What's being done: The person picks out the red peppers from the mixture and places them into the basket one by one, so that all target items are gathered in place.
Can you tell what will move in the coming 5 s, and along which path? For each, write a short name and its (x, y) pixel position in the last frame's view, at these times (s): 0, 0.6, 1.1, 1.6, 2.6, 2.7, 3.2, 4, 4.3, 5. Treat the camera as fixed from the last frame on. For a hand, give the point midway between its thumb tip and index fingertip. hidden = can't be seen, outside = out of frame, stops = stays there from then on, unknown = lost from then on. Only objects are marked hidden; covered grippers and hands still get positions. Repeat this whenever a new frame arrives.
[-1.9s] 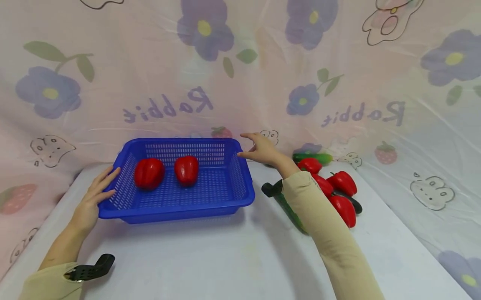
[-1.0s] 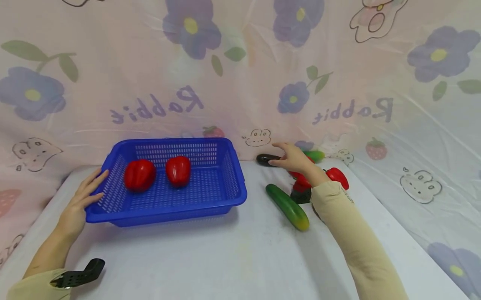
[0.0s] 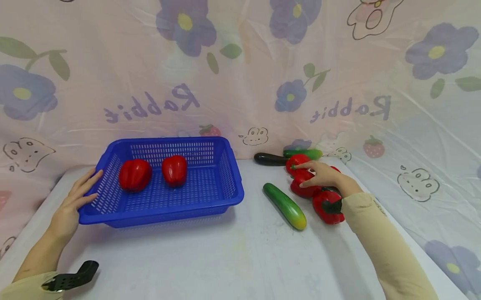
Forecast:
red bell pepper: (304, 184) (303, 185) (301, 184) (300, 183) (291, 170) (291, 169) (284, 162) (257, 150) (246, 146) (222, 144)
right hand: (301, 177) (303, 181) (300, 179) (300, 181) (293, 169) (292, 167) (286, 160) (261, 147) (250, 143) (225, 142)

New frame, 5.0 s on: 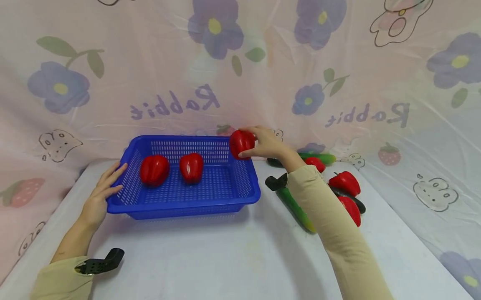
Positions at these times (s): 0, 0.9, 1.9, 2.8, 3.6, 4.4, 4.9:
red bell pepper: (242, 144) (225, 156) (221, 166) stops
right hand: (242, 142) (222, 154) (219, 163) (233, 154) (253, 154) (275, 159) (292, 160)

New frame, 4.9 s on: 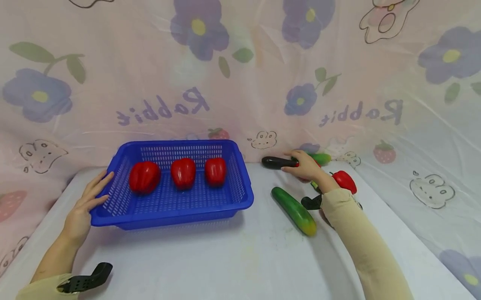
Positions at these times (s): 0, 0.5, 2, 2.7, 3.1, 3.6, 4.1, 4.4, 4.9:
red bell pepper: (306, 169) (305, 169) (298, 173) (293, 174) (293, 174) (293, 174) (291, 169) (289, 167) (283, 159)
right hand: (286, 161) (301, 163) (302, 167) (295, 172) (294, 172) (293, 173) (291, 169) (289, 166) (284, 159)

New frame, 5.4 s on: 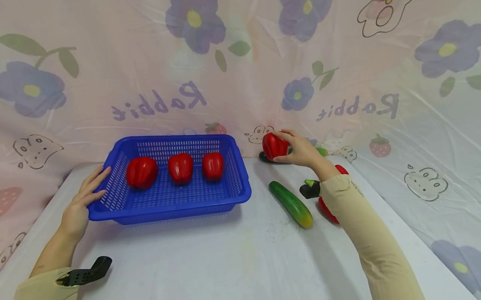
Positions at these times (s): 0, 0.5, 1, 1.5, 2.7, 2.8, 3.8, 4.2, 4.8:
red bell pepper: (275, 147) (264, 141) (250, 138) (233, 137) (199, 143) (195, 145) (162, 161) (145, 171) (139, 186)
right hand: (276, 145) (265, 140) (250, 137) (233, 135) (198, 142) (194, 144) (159, 158) (144, 167) (134, 182)

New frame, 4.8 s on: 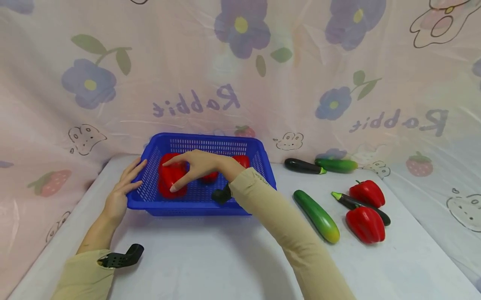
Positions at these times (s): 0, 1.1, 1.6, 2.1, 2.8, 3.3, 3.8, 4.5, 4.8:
red bell pepper: (172, 181) (166, 191) stops
right hand: (169, 177) (169, 176) (187, 165) (210, 161) (237, 163) (252, 166) (260, 169) (278, 166) (289, 170)

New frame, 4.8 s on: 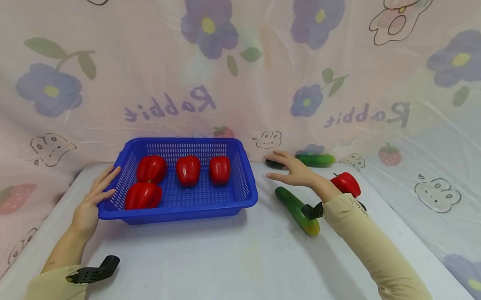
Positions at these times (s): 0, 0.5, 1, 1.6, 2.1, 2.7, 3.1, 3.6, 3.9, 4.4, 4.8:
red bell pepper: (343, 214) (343, 214) (343, 214) (343, 214) (343, 214) (343, 214) (343, 214) (347, 214) (346, 212) (338, 208) (336, 206)
right hand: (269, 167) (283, 170) (296, 176) (312, 187) (327, 198) (340, 206) (346, 211) (347, 214) (344, 213) (335, 209) (332, 208)

